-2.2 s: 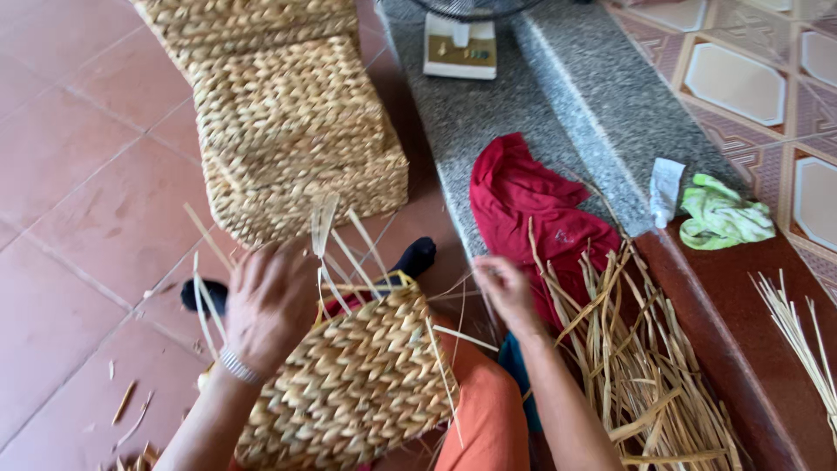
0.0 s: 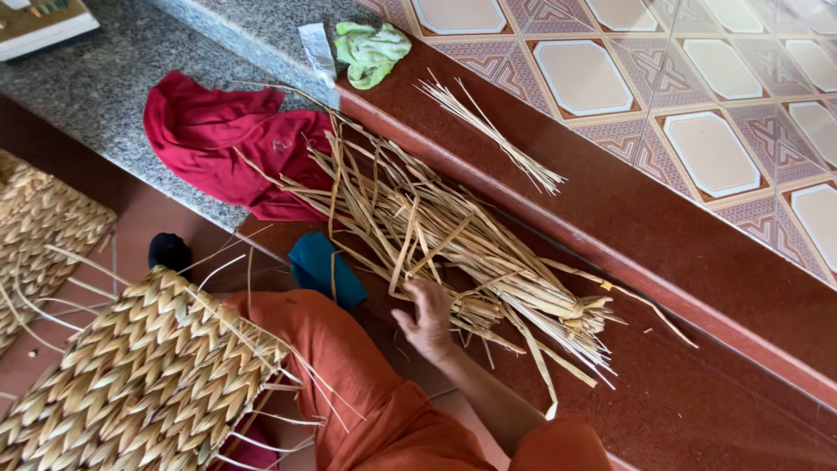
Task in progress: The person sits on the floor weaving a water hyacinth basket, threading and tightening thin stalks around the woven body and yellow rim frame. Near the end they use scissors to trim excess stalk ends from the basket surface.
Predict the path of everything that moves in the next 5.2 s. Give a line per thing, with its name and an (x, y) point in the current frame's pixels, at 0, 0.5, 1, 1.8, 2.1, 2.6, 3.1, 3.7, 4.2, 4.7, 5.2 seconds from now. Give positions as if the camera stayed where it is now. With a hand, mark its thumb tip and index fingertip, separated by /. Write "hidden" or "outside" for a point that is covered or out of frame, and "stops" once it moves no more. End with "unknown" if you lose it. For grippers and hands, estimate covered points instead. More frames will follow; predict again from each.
unfinished woven basket with protruding thin stalks: hidden hidden hidden (201, 381) (215, 368) (216, 360) (225, 357) (225, 357) (228, 357) (231, 358) (238, 352)
dark metal scissors: hidden (410, 271) (413, 266) (450, 282) (350, 314) (201, 404) (201, 407) (198, 409) (191, 414) (187, 378) (137, 370)
large bundle of long dried hyacinth stalks: (451, 242) (454, 227) (324, 206) stops
right hand: (389, 308)/(402, 279) (486, 246)/(469, 222) (416, 284)/(413, 277) (455, 281)/(427, 282) (368, 347)/(328, 311) (233, 400)/(173, 396) (232, 397)/(180, 395) (230, 399)/(173, 398) (225, 409)/(164, 402) (203, 390)/(164, 365) (165, 387)/(110, 357)

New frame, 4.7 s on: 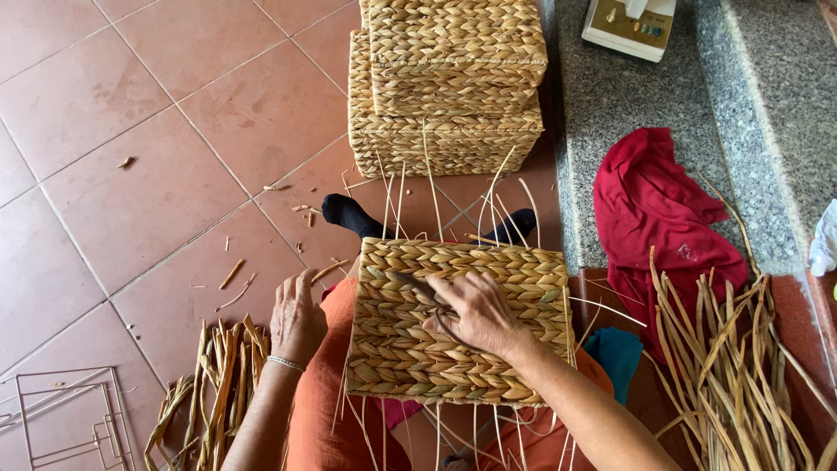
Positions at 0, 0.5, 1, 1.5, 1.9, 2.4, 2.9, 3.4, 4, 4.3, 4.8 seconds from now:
unfinished woven basket with protruding thin stalks: (460, 322) (466, 323) (467, 324) (466, 326) (464, 327) (463, 326) (461, 325) (457, 328) (434, 316) (425, 313) (434, 316)
dark metal scissors: (425, 294) (419, 260) (413, 265) (411, 264) (411, 264) (411, 261) (408, 262) (490, 266) (521, 314) (490, 328) (462, 333)
left hand: (317, 293)/(316, 274) (364, 238)/(374, 241) (370, 237)/(382, 235) (370, 239)/(379, 233) (369, 238)/(378, 234) (392, 228)/(386, 229) (396, 231)/(392, 228) (311, 237)/(305, 234) (442, 331)/(445, 321) (439, 316)/(436, 314) (434, 317)/(434, 315)
right hand: (428, 317)/(432, 276) (421, 290)/(428, 243) (411, 292)/(421, 243) (410, 289)/(422, 242) (411, 288)/(422, 243) (413, 287)/(423, 239) (409, 283)/(420, 240) (473, 283)/(478, 250) (510, 358)/(522, 299) (489, 375)/(498, 318) (478, 362)/(471, 314)

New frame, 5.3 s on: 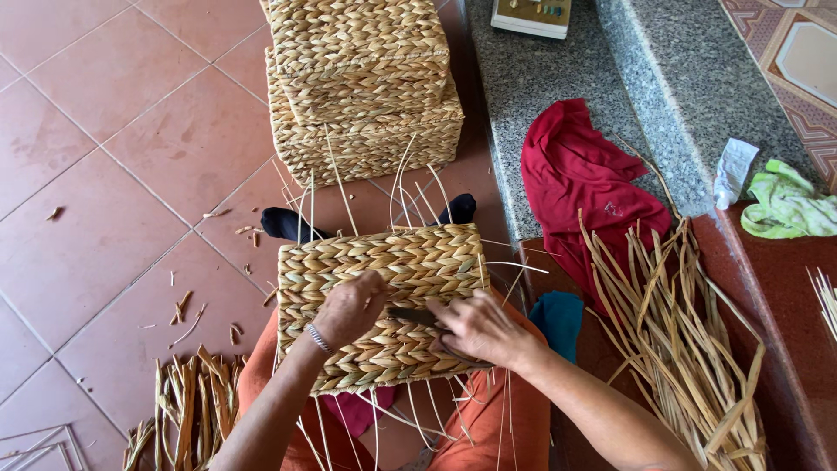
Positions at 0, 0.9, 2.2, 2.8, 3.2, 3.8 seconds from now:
dark metal scissors: (422, 318) (461, 318) (477, 309) (540, 297) (466, 312) (386, 373)
left hand: (384, 294)/(381, 293) (415, 305)/(413, 304) (343, 273)/(345, 263) (196, 361)/(197, 347) (297, 362)/(296, 356) (343, 381)/(344, 369)
right hand: (433, 340)/(431, 299) (476, 344)/(472, 300) (471, 332)/(472, 294) (531, 310)/(529, 280) (464, 345)/(460, 301) (415, 388)/(390, 354)

